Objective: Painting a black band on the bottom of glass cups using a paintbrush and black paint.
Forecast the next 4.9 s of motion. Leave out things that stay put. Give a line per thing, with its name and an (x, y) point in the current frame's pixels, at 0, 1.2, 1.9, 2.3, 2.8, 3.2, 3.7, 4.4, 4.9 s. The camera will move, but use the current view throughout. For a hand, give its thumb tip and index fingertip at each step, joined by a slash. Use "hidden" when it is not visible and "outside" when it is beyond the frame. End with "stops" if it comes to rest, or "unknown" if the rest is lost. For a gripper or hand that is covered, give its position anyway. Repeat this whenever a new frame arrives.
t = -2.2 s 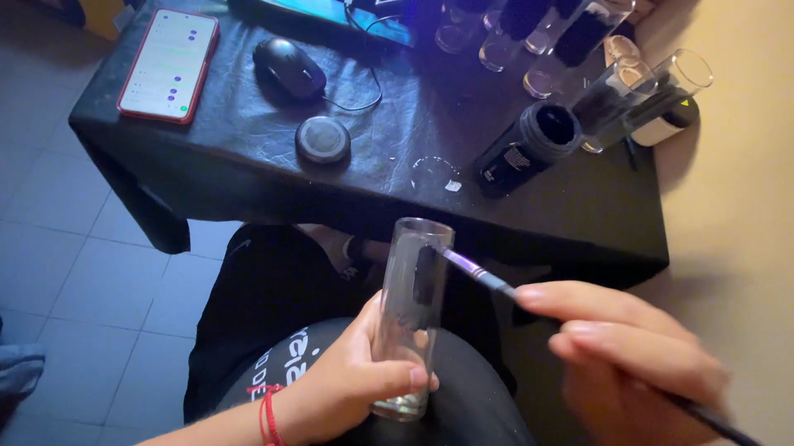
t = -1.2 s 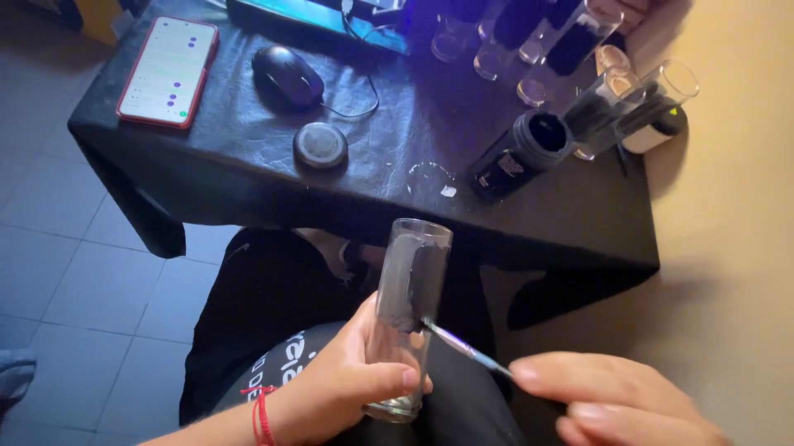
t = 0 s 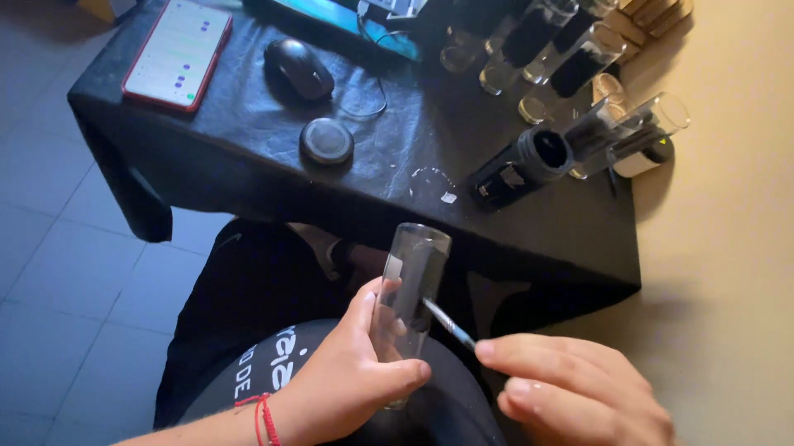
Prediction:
paintbrush: (515, 378) (563, 333) (540, 365) (548, 359) (604, 254) (614, 211) (474, 381) (464, 392) (519, 386)
left hand: (429, 367)/(414, 287) (426, 375)/(403, 283) (423, 375)/(405, 284) (422, 375)/(398, 279) (425, 382)/(404, 286) (423, 381)/(402, 285) (418, 378)/(403, 286) (420, 375)/(398, 281) (410, 375)/(419, 289)
right hand: (502, 412)/(513, 389) (566, 403)/(555, 349) (532, 425)/(537, 380) (537, 401)/(552, 355) (570, 251)/(576, 241) (578, 202)/(582, 207) (478, 424)/(469, 375) (479, 433)/(455, 387) outside/(517, 388)

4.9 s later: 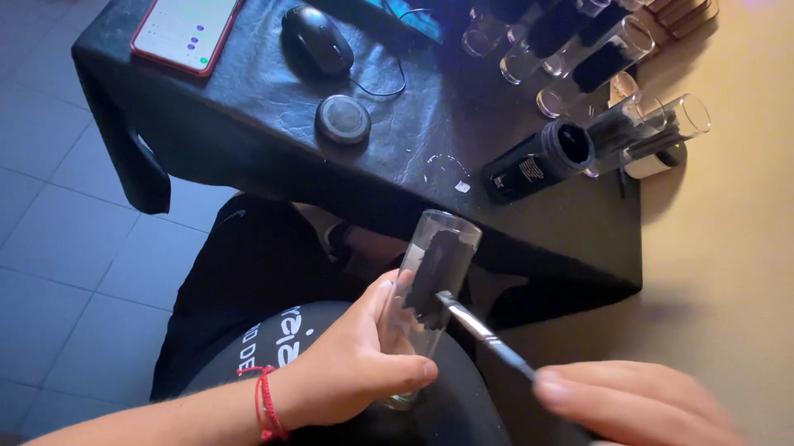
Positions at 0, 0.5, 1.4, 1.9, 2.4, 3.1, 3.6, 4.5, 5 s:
paintbrush: (546, 384) (544, 406) (628, 387) outside (640, 121) outside (616, 307) (619, 364) (571, 372)
tall glass with black band: (423, 306) (427, 311) (424, 321) (400, 306) (377, 308) (400, 308) (430, 314) (427, 313) (420, 300)
left hand: (434, 367)/(439, 279) (432, 371)/(447, 287) (405, 378)/(444, 332) (408, 342)/(427, 340) (382, 310)/(397, 334) (398, 304)/(427, 313) (428, 369)/(447, 312) (435, 369)/(444, 309) (438, 345)/(433, 298)
right hand: outside/(543, 386) outside/(533, 411) (689, 430)/(674, 401) outside (613, 129)/(615, 129) outside (644, 323)/(652, 312) (637, 370)/(647, 360) (574, 393)/(586, 369)

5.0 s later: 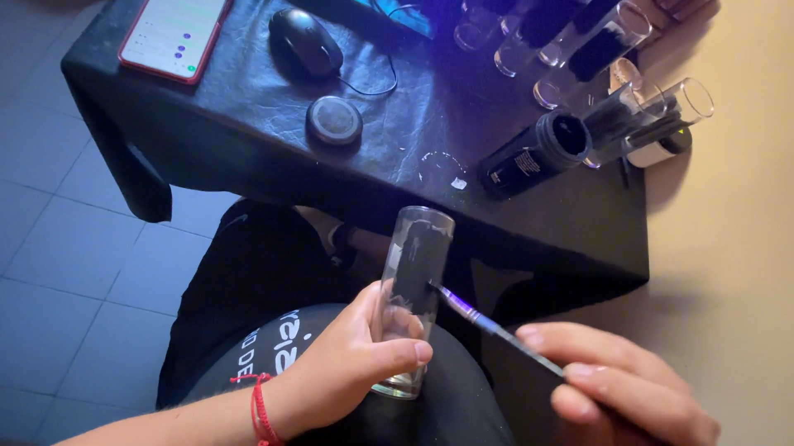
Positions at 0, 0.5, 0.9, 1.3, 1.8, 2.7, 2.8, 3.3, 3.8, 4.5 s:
paintbrush: (558, 372) (556, 340) (569, 332) (563, 340) (527, 377) (627, 354) (639, 354) (651, 263) (631, 318) (653, 309)
tall glass with black band: (411, 301) (413, 303) (415, 305) (417, 306) (414, 304) (414, 313) (416, 315) (421, 325) (416, 328) (427, 336)
left hand: (428, 347)/(426, 298) (431, 358)/(420, 289) (436, 364)/(412, 286) (437, 366)/(410, 283) (432, 362)/(414, 286) (398, 366)/(427, 318) (393, 360)/(433, 321) (385, 370)/(436, 366) (378, 381)/(434, 350) (417, 400)/(460, 315)
right hand: (561, 394)/(574, 368) (548, 365)/(560, 344) (543, 347)/(556, 327) (534, 350)/(546, 331) (525, 417)/(535, 383) (691, 388)/(700, 369) (702, 366)/(741, 341) (672, 259)/(717, 245) (677, 313)/(703, 282) (676, 288)/(724, 268)

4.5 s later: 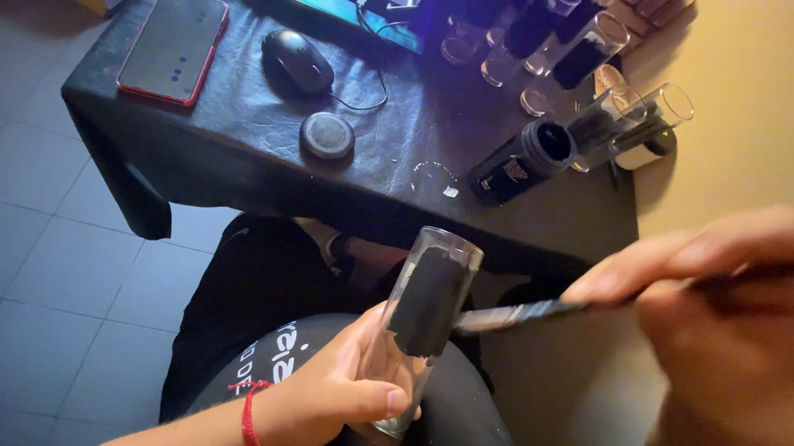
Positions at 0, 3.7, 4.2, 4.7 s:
paintbrush: (627, 299) outside (768, 107) (713, 104)
tall glass with black band: (414, 332) (500, 33) stops
left hand: (406, 393)/(450, 314) (506, 169)/(526, 119) (568, 104)/(558, 134) (487, 237)/(483, 250)
right hand: (647, 278)/(688, 257) outside unknown

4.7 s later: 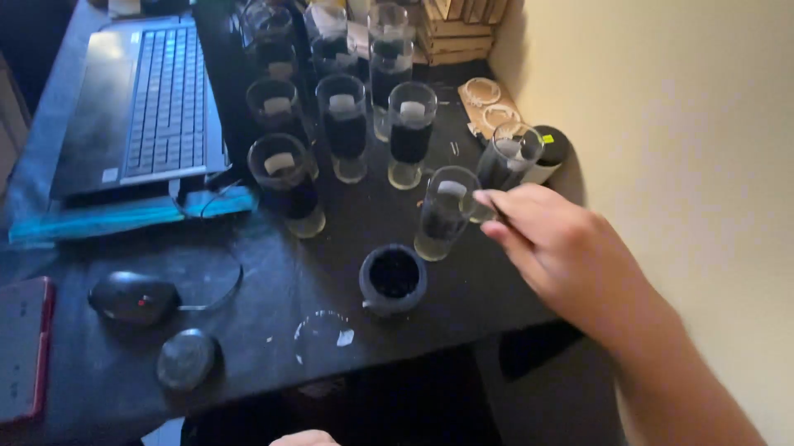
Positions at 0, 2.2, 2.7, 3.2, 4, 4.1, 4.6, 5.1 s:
paintbrush: (499, 213) (416, 280) (415, 255) (560, 315) outside outside outside outside
tall glass with thin grey band: (444, 213) hidden hidden (337, 426) outside outside outside outside
right hand: (491, 232)/(480, 197) (393, 282)/(395, 275) (396, 265)/(399, 260) (632, 298)/(626, 288) outside outside outside outside

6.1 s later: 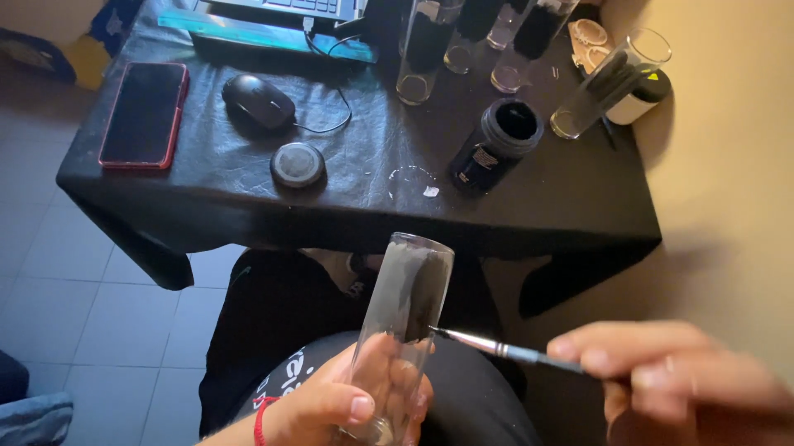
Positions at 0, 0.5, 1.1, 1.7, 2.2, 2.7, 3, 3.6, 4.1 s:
paintbrush: (595, 372) (515, 355) (544, 383) (584, 384) (598, 374) (582, 381) (507, 373) (501, 410) (633, 299)
left hand: (374, 393)/(426, 359) (422, 400)/(423, 330) (405, 403)/(430, 339) (384, 407)/(431, 333) (372, 396)/(434, 354) (402, 398)/(422, 343) (424, 406)/(419, 333) (427, 401)/(420, 332) (421, 400)/(424, 326)
right hand: (651, 381)/(652, 390) (528, 404)/(537, 393) (539, 421)/(547, 402) outside/(627, 430) (628, 406)/(642, 402) outside/(639, 427) (516, 427)/(525, 415) outside/(508, 425) (762, 354)/(694, 313)

